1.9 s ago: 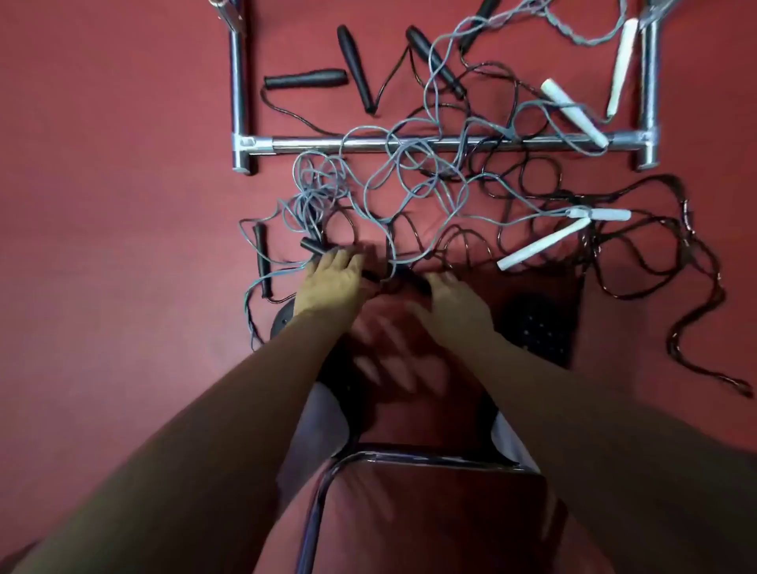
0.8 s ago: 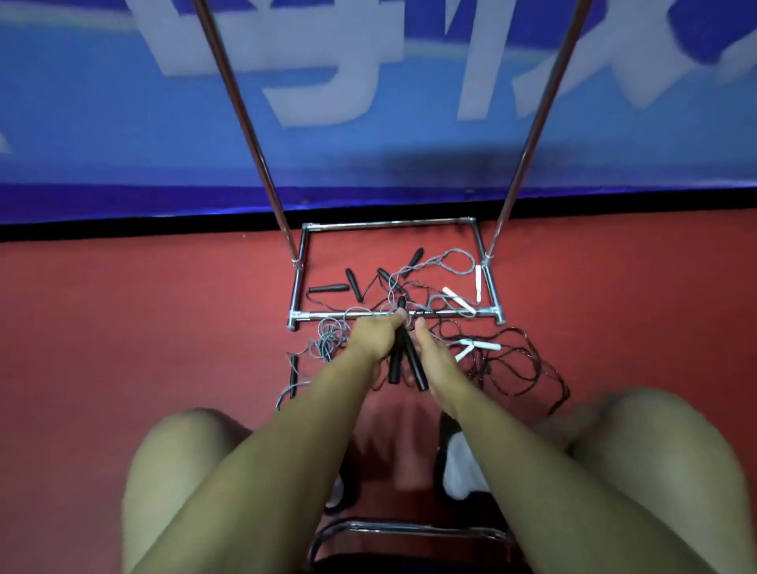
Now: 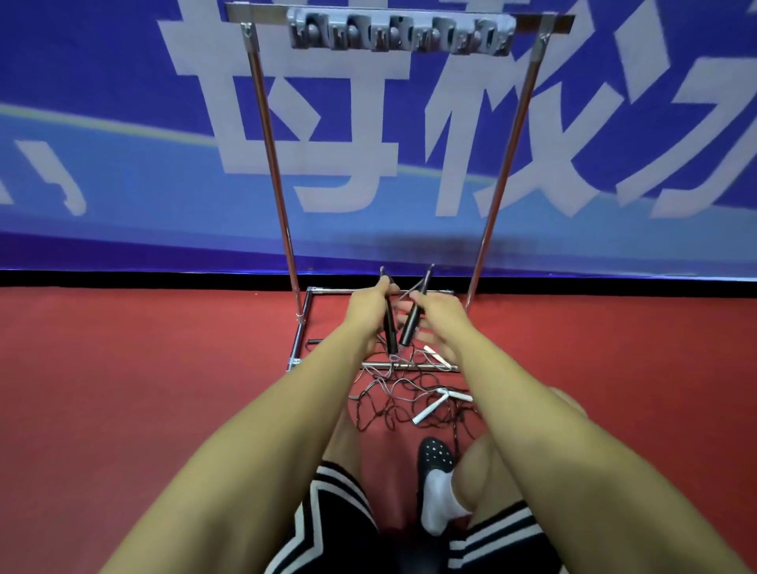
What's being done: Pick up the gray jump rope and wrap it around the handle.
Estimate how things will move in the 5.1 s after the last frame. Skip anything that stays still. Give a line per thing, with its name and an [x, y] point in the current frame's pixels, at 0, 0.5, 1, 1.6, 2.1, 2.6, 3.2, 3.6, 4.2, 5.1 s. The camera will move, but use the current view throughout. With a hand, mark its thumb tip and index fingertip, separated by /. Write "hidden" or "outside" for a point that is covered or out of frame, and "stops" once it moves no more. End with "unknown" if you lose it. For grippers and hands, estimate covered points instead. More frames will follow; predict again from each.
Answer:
gray jump rope with black handles: [401, 320] [387, 315] [403, 310] [401, 307] [434, 169] [463, 208] [407, 383] [408, 395] [407, 377] [398, 384]
left hand: [387, 281]/[402, 292] [379, 281]/[382, 283] [379, 287]/[385, 281] [374, 263]/[376, 282] [390, 259]/[381, 296] [399, 276]/[396, 280] [395, 337]/[386, 338] [400, 349]/[374, 357] [389, 362]/[402, 379] [392, 381]/[385, 412]
right hand: [410, 297]/[403, 298] [373, 275]/[379, 312] [392, 292]/[382, 309] [386, 305]/[376, 313] [424, 163]/[408, 160] [447, 201]/[444, 203] [407, 394]/[418, 407] [408, 406]/[421, 401] [407, 372]/[395, 375] [405, 379]/[404, 378]

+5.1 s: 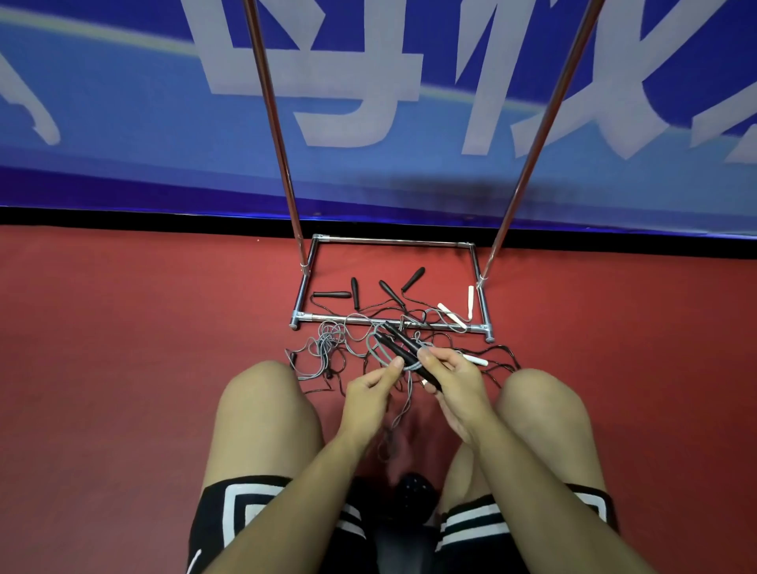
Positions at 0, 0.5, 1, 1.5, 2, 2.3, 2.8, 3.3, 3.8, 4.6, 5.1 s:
gray jump rope with black handles: [410, 359] [405, 358] [407, 358] [407, 364] [398, 376] [403, 371] [416, 358] [408, 367] [394, 381] [414, 371] [406, 372]
left hand: [403, 357]/[394, 392] [397, 360]/[416, 398] [407, 360]/[417, 389] [403, 369]/[414, 390] [394, 382]/[400, 405] [397, 386]/[406, 407] [400, 388]/[406, 406] [385, 371]/[407, 398] [403, 376]/[393, 420] [402, 382]/[397, 413] [389, 390]/[406, 419]
right hand: [419, 353]/[418, 351] [418, 350]/[412, 351] [419, 354]/[415, 351] [422, 359]/[418, 370] [398, 389]/[400, 367] [403, 383]/[407, 371] [414, 375]/[422, 361] [425, 362]/[407, 355] [404, 402]/[399, 380] [406, 393]/[417, 380] [411, 380]/[406, 375]

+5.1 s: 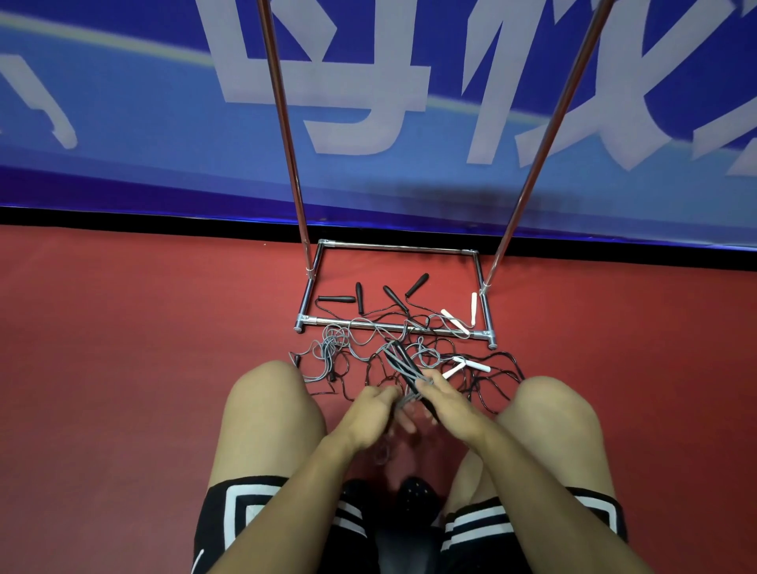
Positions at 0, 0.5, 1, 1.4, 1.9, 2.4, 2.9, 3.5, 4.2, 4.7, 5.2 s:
gray jump rope with black handles: [410, 374] [406, 385] [415, 386] [417, 379] [406, 381] [406, 384] [414, 381] [422, 374] [412, 384] [421, 386] [438, 368]
left hand: [394, 391]/[410, 420] [402, 371]/[416, 427] [404, 371]/[401, 431] [390, 395]/[398, 419] [388, 377]/[403, 417] [405, 377]/[409, 422] [410, 374]/[411, 414] [398, 392]/[395, 425] [399, 376]/[411, 404] [410, 382]/[409, 408] [395, 382]/[391, 415]
right hand: [416, 382]/[410, 376] [406, 406]/[401, 390] [404, 419]/[409, 404] [405, 402]/[410, 390] [413, 377]/[405, 380] [398, 409]/[401, 389] [402, 399]/[402, 387] [426, 363]/[418, 377] [409, 398]/[411, 379] [400, 404]/[401, 396] [420, 384]/[425, 385]

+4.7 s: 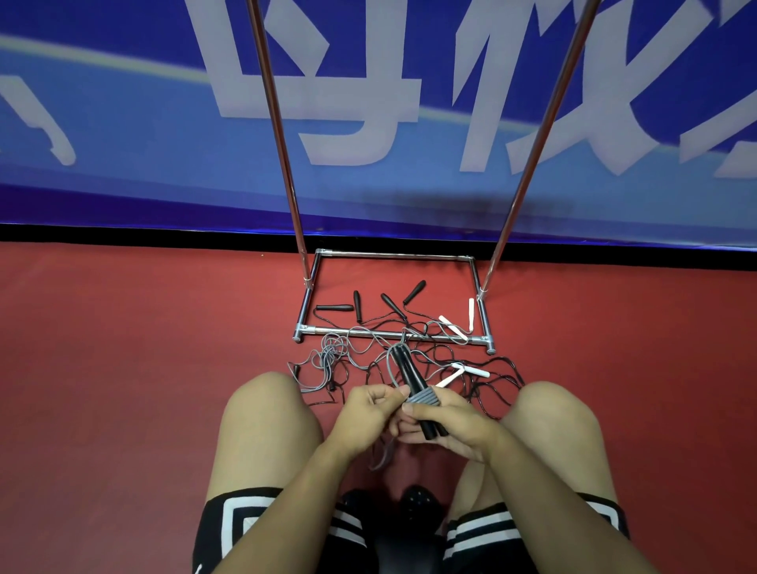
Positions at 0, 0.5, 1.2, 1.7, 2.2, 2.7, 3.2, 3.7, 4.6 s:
gray jump rope with black handles: [419, 393] [435, 375] [420, 387] [424, 393] [423, 388] [445, 372] [444, 369] [427, 381] [432, 390]
left hand: [408, 389]/[407, 415] [394, 390]/[390, 423] [396, 385]/[403, 404] [399, 400]/[407, 418] [398, 401]/[412, 422] [405, 406]/[414, 430] [395, 376]/[397, 391] [394, 379]/[397, 399] [391, 403]/[399, 428]
right hand: [399, 412]/[399, 403] [418, 391]/[423, 392] [420, 386]/[413, 385] [402, 405]/[413, 391] [404, 400]/[411, 397] [425, 375]/[431, 380] [455, 351]/[426, 362] [417, 379]/[413, 376] [411, 398]/[412, 392]

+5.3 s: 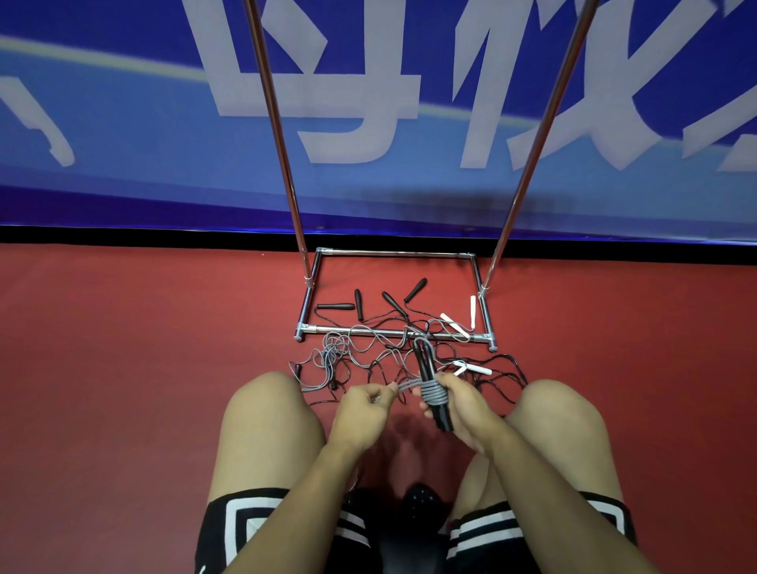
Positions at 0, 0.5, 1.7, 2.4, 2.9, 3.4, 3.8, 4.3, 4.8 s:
gray jump rope with black handles: [433, 389] [426, 393] [472, 367] [457, 376] [451, 380] [440, 389] [428, 391] [422, 392] [425, 398]
left hand: [396, 379]/[390, 407] [392, 383]/[405, 409] [408, 390]/[418, 417] [392, 375]/[396, 375] [381, 379]/[383, 384] [405, 390]/[414, 415] [390, 388]/[395, 398] [396, 390]/[403, 414] [404, 387]/[404, 423]
right hand: [434, 378]/[418, 384] [411, 390]/[411, 387] [452, 359]/[450, 357] [457, 349]/[439, 358] [450, 360]/[432, 369] [435, 367]/[413, 380] [425, 380]/[410, 381] [410, 400]/[417, 380] [403, 412]/[404, 399]

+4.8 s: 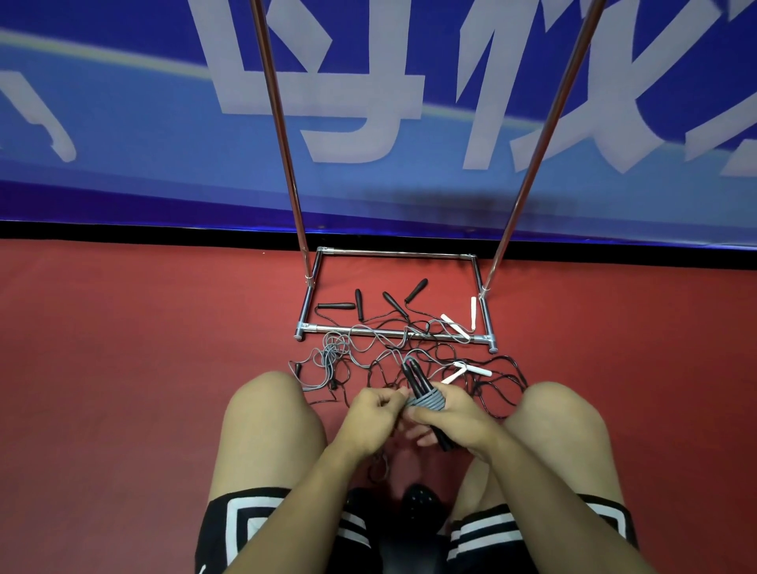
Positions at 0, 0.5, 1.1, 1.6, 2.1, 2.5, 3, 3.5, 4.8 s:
gray jump rope with black handles: [427, 399] [448, 384] [437, 388] [443, 404] [427, 423] [408, 431] [416, 430] [445, 396] [429, 396]
left hand: [406, 388]/[406, 423] [397, 393]/[408, 418] [394, 384]/[399, 381] [411, 390]/[416, 392] [412, 408]/[409, 414] [415, 413]/[416, 415] [412, 396]/[412, 396] [410, 383]/[409, 397] [406, 397]/[394, 399]
right hand: [405, 413]/[406, 400] [439, 364]/[427, 374] [434, 370]/[419, 379] [418, 390]/[419, 392] [419, 414]/[417, 420] [392, 449]/[424, 453] [398, 429]/[399, 444] [435, 376]/[407, 378] [419, 383]/[417, 401]

